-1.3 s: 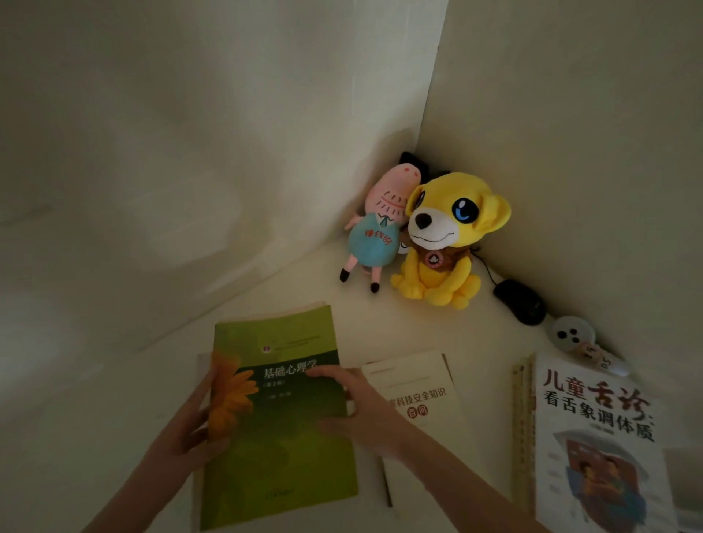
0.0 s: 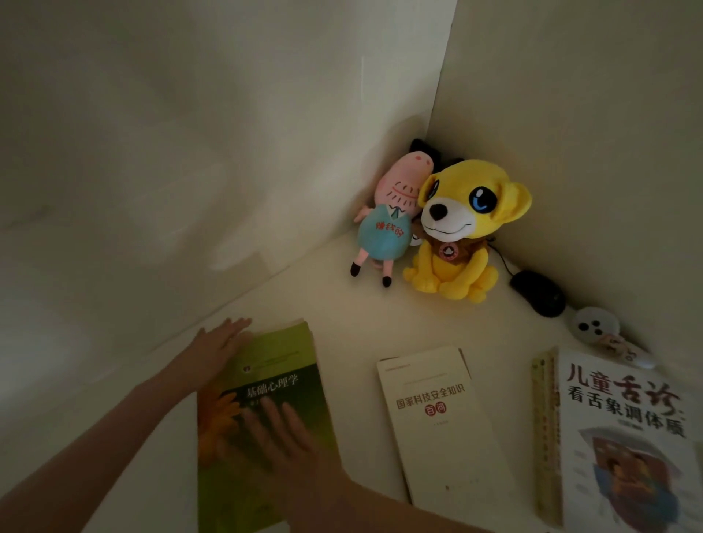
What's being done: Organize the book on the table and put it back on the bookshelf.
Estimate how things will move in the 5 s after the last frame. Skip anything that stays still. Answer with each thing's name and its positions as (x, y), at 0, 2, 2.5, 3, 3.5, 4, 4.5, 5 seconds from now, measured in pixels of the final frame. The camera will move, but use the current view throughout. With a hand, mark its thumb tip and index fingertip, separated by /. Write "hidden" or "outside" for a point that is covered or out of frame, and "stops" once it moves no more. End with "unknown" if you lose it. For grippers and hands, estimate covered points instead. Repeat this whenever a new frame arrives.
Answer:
book stack with green flower cover: (267, 431) (280, 394) stops
book stack with white illustrated tongue cover: (621, 451) (621, 451) (621, 451) (621, 451) (621, 451) (640, 464) (624, 462) (625, 466)
book stack with plain cream cover: (442, 429) (442, 429) (446, 420) (442, 429) (420, 424) stops
left hand: (246, 333)/(253, 320) (410, 406)/(373, 406) (420, 419)/(415, 407) (430, 467)/(398, 412) (455, 424)/(407, 359) (601, 456)/(550, 370) (615, 475)/(577, 385) (608, 465)/(536, 380)
right hand: (252, 466)/(247, 440) (445, 394)/(483, 371) (457, 408)/(474, 380) (455, 412)/(473, 384) (494, 381)/(509, 349) (633, 456)/(657, 407) (657, 477)/(668, 425) (664, 485)/(678, 430)

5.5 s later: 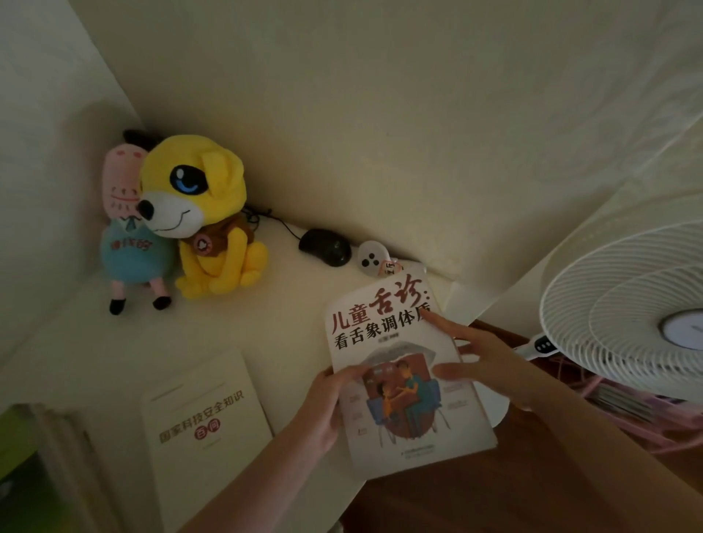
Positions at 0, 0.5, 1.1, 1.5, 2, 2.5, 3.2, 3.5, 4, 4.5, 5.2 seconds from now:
book stack with white illustrated tongue cover: (404, 374) (404, 375) (402, 376) (383, 365) (312, 343) hidden hidden hidden hidden hidden hidden
left hand: (372, 373)/(368, 365) (376, 382)/(371, 371) (368, 380)/(368, 364) (340, 374)/(285, 311) (245, 365)/(172, 261) unknown
right hand: (431, 368)/(423, 311) (429, 377)/(458, 289) (434, 389)/(418, 340) (416, 375)/(406, 312) (375, 343)/(390, 220) unknown

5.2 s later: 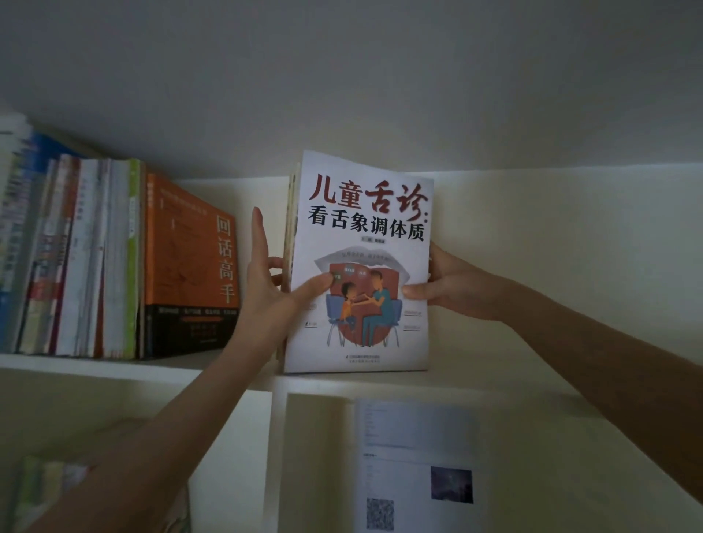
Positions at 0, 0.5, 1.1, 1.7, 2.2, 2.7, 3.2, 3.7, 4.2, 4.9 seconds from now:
book stack with white illustrated tongue cover: (358, 267) (277, 271) (242, 275) (233, 281) (230, 276) (230, 275) (233, 274) (312, 314) stops
left hand: (329, 273)/(255, 208) (265, 275)/(177, 216) (237, 275)/(158, 218) (254, 313)/(218, 241) (235, 348)/(211, 255) (214, 337)/(200, 251) (256, 323)/(222, 247) (399, 354)/(378, 278) outside outside
right hand: (400, 298)/(388, 236) (313, 308)/(317, 242) (286, 340)/(283, 280) (274, 352)/(275, 293) (260, 353)/(269, 288) (252, 349)/(270, 285) (272, 338)/(289, 275) (368, 344)/(374, 254) outside unknown

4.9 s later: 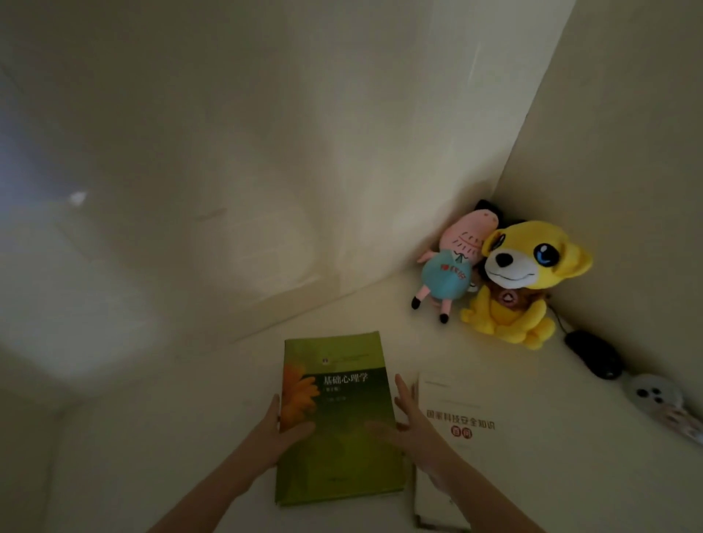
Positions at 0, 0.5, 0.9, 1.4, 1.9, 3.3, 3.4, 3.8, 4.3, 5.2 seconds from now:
book stack with green flower cover: (339, 415) (342, 413) (358, 430) (361, 433) (373, 444) hidden hidden hidden hidden hidden
left hand: (319, 415)/(288, 386) (318, 438)/(297, 390) (330, 455)/(318, 405) (326, 475)/(314, 428) (344, 480)/(334, 435) unknown
right hand: (364, 428)/(392, 373) (362, 430)/(377, 383) (375, 448)/(394, 394) (385, 439)/(416, 378) (398, 462)/(423, 395) unknown

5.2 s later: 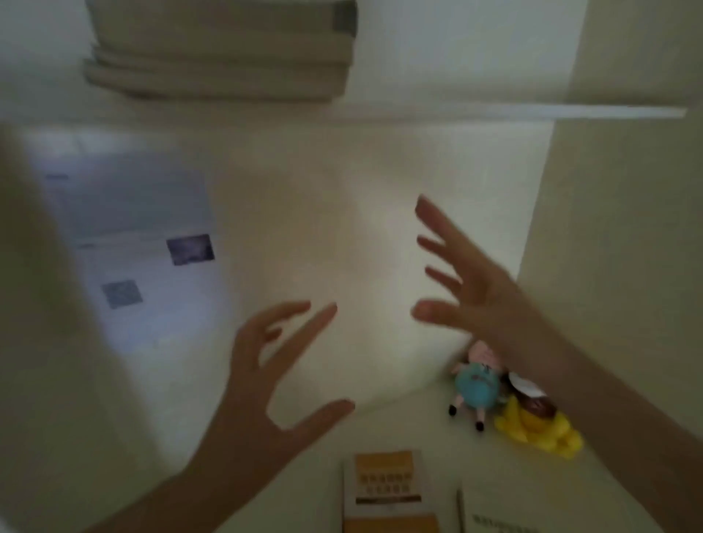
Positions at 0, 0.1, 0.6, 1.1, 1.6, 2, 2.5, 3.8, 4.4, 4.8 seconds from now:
book stack with orange and white cover: (387, 503) (387, 503) (387, 503) (392, 511) (393, 518) (385, 519) (382, 487) hidden hidden hidden
left hand: (355, 400)/(337, 308) (377, 479)/(362, 390) outside/(334, 483) outside/(343, 495) outside/(340, 490) outside/(350, 485) (351, 523)/(346, 459) outside unknown
right hand: (402, 313)/(416, 205) (412, 413)/(422, 322) outside/(441, 494) outside/(430, 500) outside/(428, 500) outside/(415, 509) (404, 529)/(410, 470) (325, 493)/(346, 279) unknown

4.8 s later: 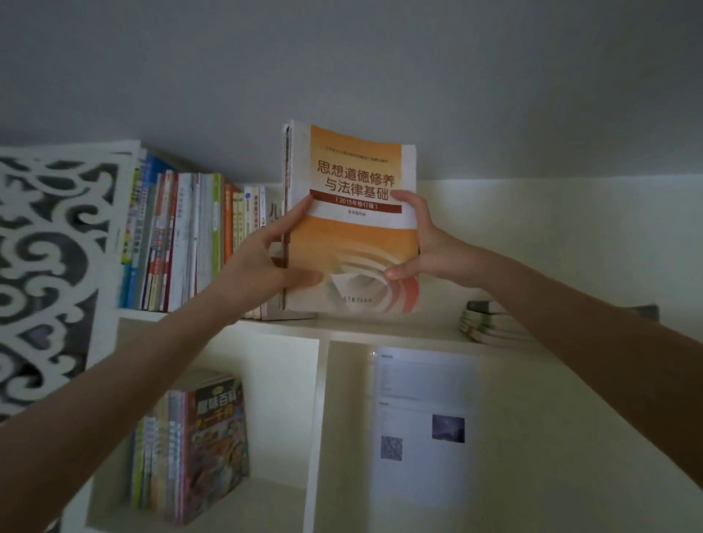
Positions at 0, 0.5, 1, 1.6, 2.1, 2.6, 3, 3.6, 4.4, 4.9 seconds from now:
book stack with green flower cover: (500, 323) (500, 323) (500, 323) (500, 323) (500, 323) (500, 323) (552, 332) (558, 317) (442, 264) (404, 263)
book stack with orange and white cover: (351, 222) (315, 254) (302, 258) (303, 262) (307, 260) (317, 260) stops
left hand: (322, 273)/(315, 189) (299, 294)/(288, 236) (297, 288)/(294, 237) (309, 293)/(292, 243) (323, 286)/(296, 263) (468, 283)/(451, 268) (500, 296)/(463, 306) (512, 297)/(496, 262) (420, 286)/(408, 229) (392, 283)/(381, 224)
right hand: (386, 279)/(390, 197) (341, 297)/(343, 237) (336, 292)/(327, 249) (327, 322)/(325, 261) (334, 316)/(331, 267) (478, 283)/(490, 258) (572, 314)/(574, 311) (603, 320)/(589, 274) (464, 303)/(478, 235) (428, 312)/(451, 245)

